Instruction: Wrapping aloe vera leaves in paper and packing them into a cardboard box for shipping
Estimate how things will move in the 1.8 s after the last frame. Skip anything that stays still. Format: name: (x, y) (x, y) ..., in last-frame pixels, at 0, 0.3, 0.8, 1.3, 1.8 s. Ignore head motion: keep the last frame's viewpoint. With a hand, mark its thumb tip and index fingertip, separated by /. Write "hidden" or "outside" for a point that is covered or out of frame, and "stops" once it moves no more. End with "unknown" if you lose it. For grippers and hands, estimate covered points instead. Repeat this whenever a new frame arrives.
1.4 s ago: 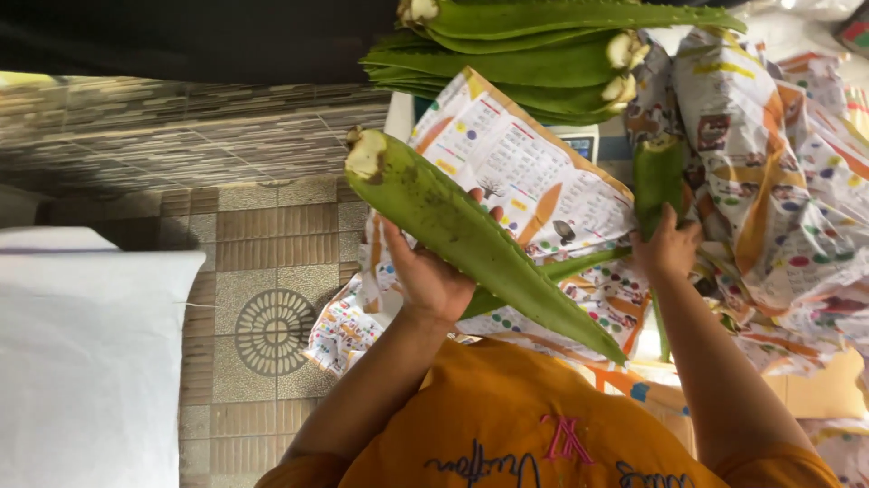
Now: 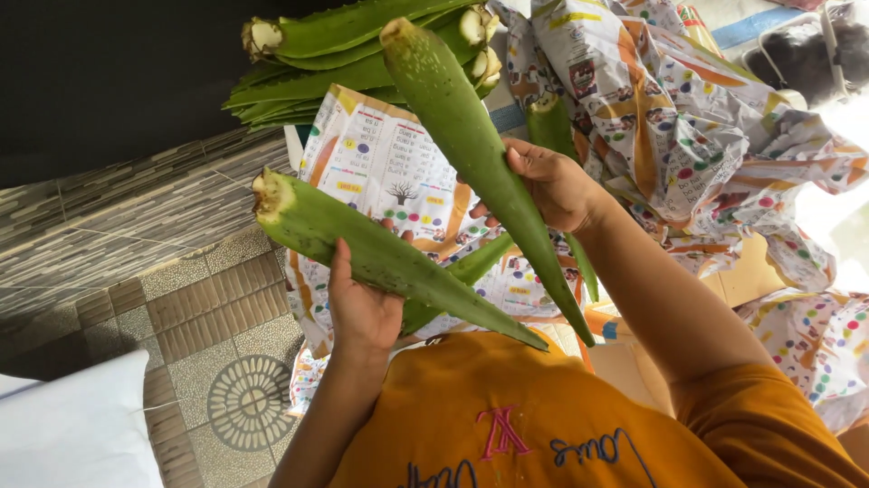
aloe vera leaf with dark spots and pale base: (384, 260) (377, 255) (375, 257) (292, 254) (326, 263)
aloe vera leaf with tapered brownish base: (486, 165) (492, 158) (513, 162) (526, 158) (502, 154)
left hand: (335, 236)/(366, 222) (322, 239)/(362, 215) (308, 251)/(348, 215) (233, 250)/(263, 209) (273, 256)/(291, 224)
right hand: (506, 152)/(479, 153) (511, 147)/(483, 143) (530, 146)/(502, 142) (549, 147)/(520, 143) (530, 146)/(494, 140)

